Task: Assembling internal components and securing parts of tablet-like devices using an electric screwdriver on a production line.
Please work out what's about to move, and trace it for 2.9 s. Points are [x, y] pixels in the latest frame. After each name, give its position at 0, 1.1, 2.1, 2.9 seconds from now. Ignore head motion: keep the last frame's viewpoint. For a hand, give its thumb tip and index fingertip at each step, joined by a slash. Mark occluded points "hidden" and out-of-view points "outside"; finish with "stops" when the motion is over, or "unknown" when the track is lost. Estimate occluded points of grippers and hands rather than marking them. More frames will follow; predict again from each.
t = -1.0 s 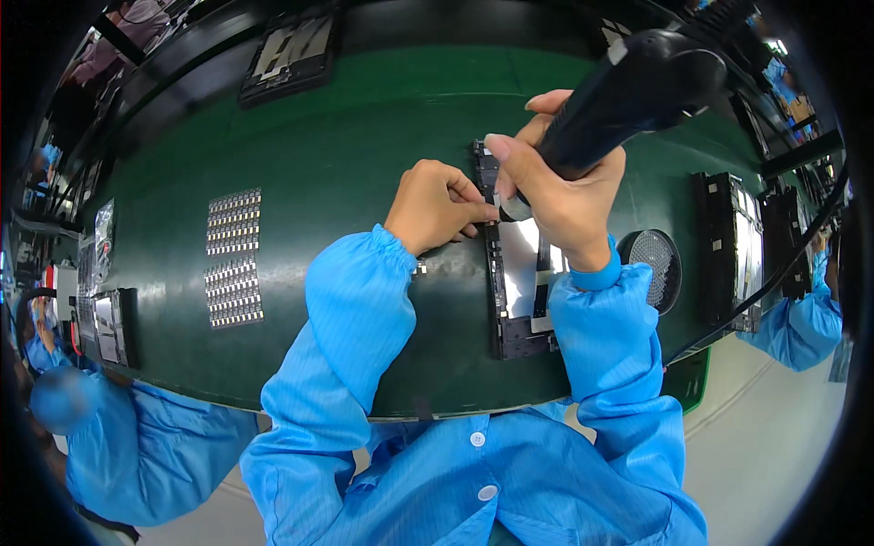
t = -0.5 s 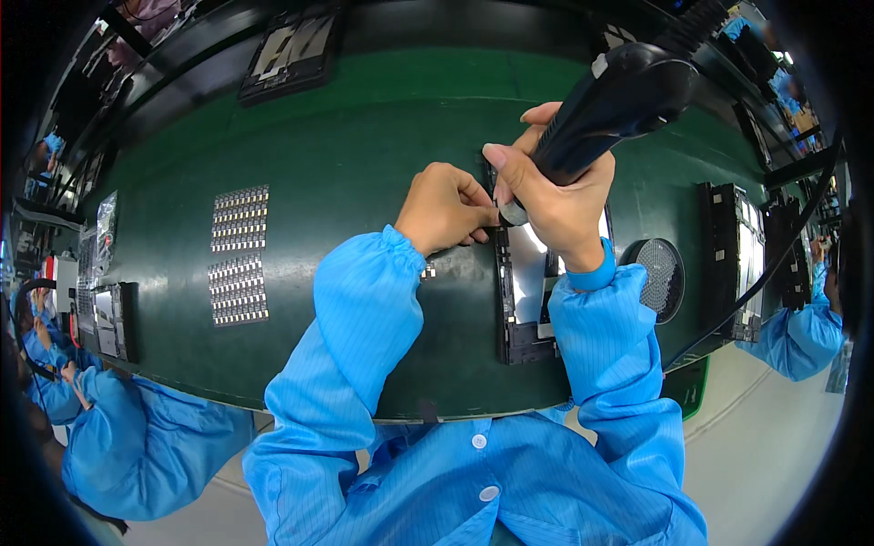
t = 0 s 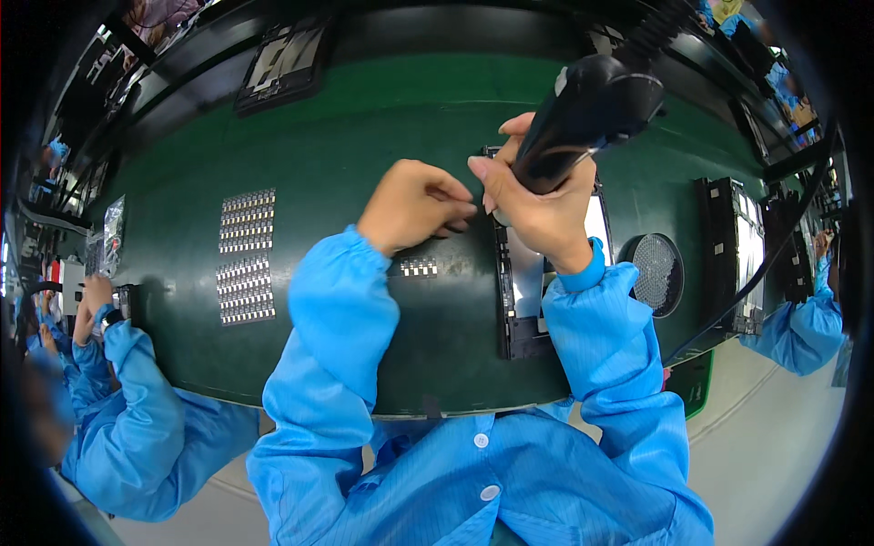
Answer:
black electric screwdriver: [571, 127] [735, 218] [649, 115] [593, 113]
small metal clip: hidden [402, 272] [490, 263] [442, 221]
left hand: [471, 211]/[471, 213] [391, 269]/[384, 261] [479, 272]/[484, 261] [429, 226]/[437, 217]
right hand: [481, 163]/[505, 128] [680, 209]/[698, 198] [540, 139]/[567, 107] [499, 146]/[524, 109]

